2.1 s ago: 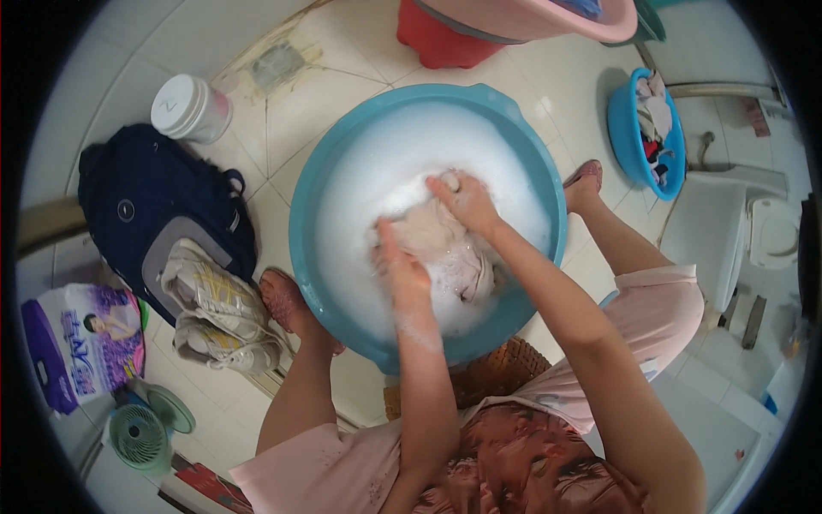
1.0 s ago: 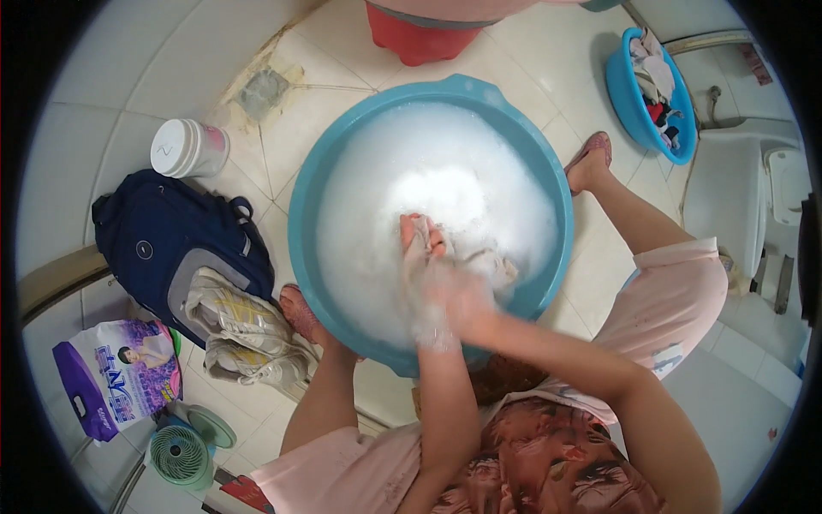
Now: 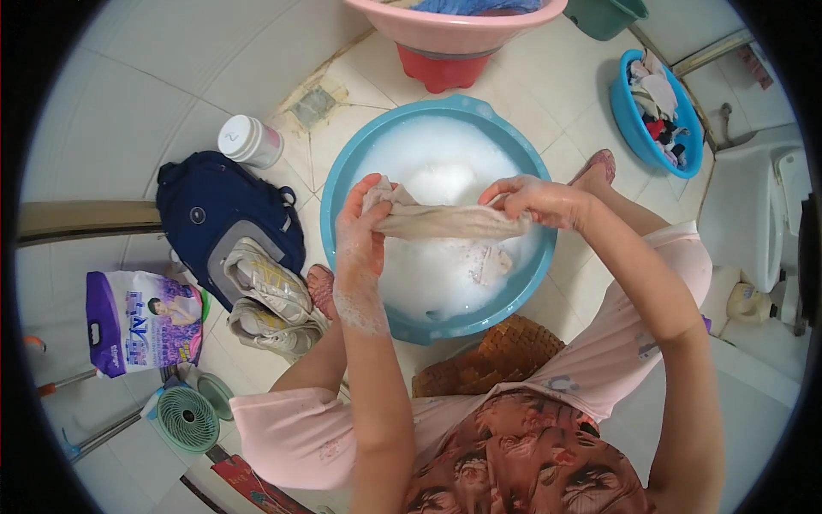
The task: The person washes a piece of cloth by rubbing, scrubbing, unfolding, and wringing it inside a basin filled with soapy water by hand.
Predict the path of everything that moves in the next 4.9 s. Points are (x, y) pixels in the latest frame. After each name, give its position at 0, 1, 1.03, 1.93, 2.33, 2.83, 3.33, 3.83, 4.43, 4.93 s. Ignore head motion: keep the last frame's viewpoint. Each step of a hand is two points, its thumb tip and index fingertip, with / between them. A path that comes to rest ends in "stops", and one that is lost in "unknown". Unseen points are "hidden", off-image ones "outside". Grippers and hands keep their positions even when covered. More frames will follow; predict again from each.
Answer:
small beige cloth: (446, 221) (479, 195) (474, 199) (477, 193) (478, 190) (455, 208) (445, 229) (465, 232) (457, 206) (422, 236)
left hand: (384, 198)/(377, 177) (406, 217)/(397, 199) (412, 211)/(402, 195) (486, 218)/(485, 212) (457, 169)/(460, 152) (417, 190)/(432, 173) (440, 190)/(447, 194) (445, 191)/(457, 188) (403, 213)/(407, 184) (412, 212)/(435, 194)
right hand: (507, 212)/(490, 209) (518, 134)/(503, 135) (515, 142)/(499, 142) (467, 269)/(447, 262) (482, 218)/(472, 194) (479, 211)/(475, 179) (425, 255)/(446, 260) (449, 172)/(463, 183) (509, 174)/(510, 163) (426, 291)/(416, 266)

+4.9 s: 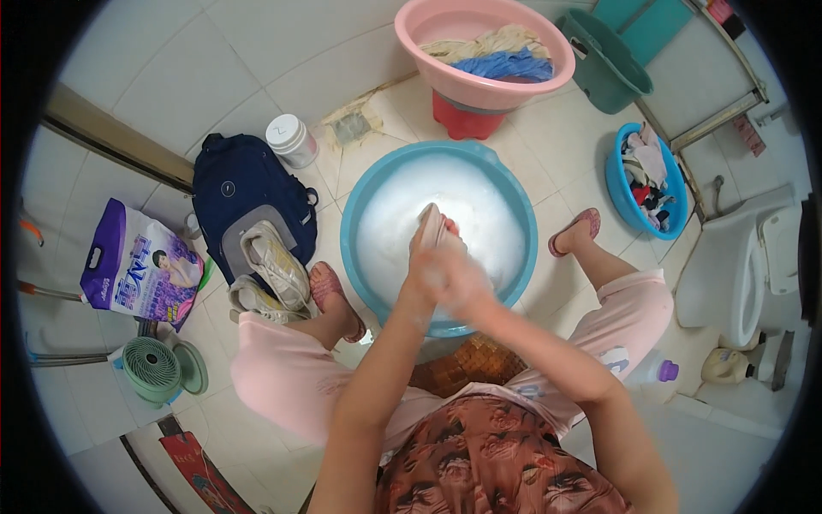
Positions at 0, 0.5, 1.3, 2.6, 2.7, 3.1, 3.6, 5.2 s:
small beige cloth: (432, 238) (471, 247) (472, 239) (439, 235) (454, 241) (463, 244) (435, 238) (462, 247)
left hand: (427, 221)/(447, 211) (464, 207)/(479, 214) (451, 204)/(469, 213) (435, 217)/(449, 210) (443, 215)/(454, 209) (444, 220)/(454, 220) (444, 221)/(451, 217) (452, 228)/(463, 221)
right hand: (427, 277)/(424, 255) (464, 201)/(475, 215) (475, 185)/(482, 195) (437, 244)/(438, 238) (446, 219)/(446, 208) (444, 212)/(446, 208) (430, 243)/(428, 238) (449, 214)/(458, 196)

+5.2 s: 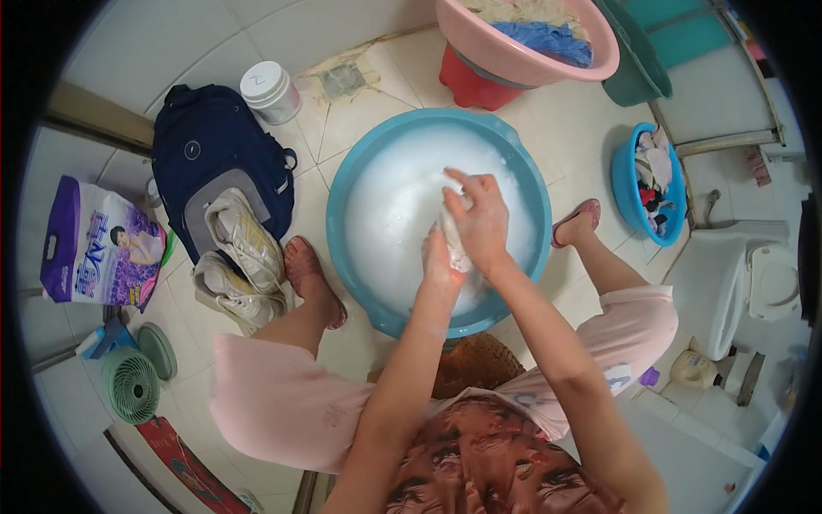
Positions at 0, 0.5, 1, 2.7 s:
small beige cloth: (453, 236) (409, 240) (405, 248) (433, 239)
left hand: (441, 211)/(454, 202) (403, 219)/(415, 217) (393, 230)/(393, 229) (415, 219)/(425, 218)
right hand: (444, 199)/(455, 177) (409, 257)/(406, 241) (417, 220)/(430, 209) (428, 213)/(431, 212)

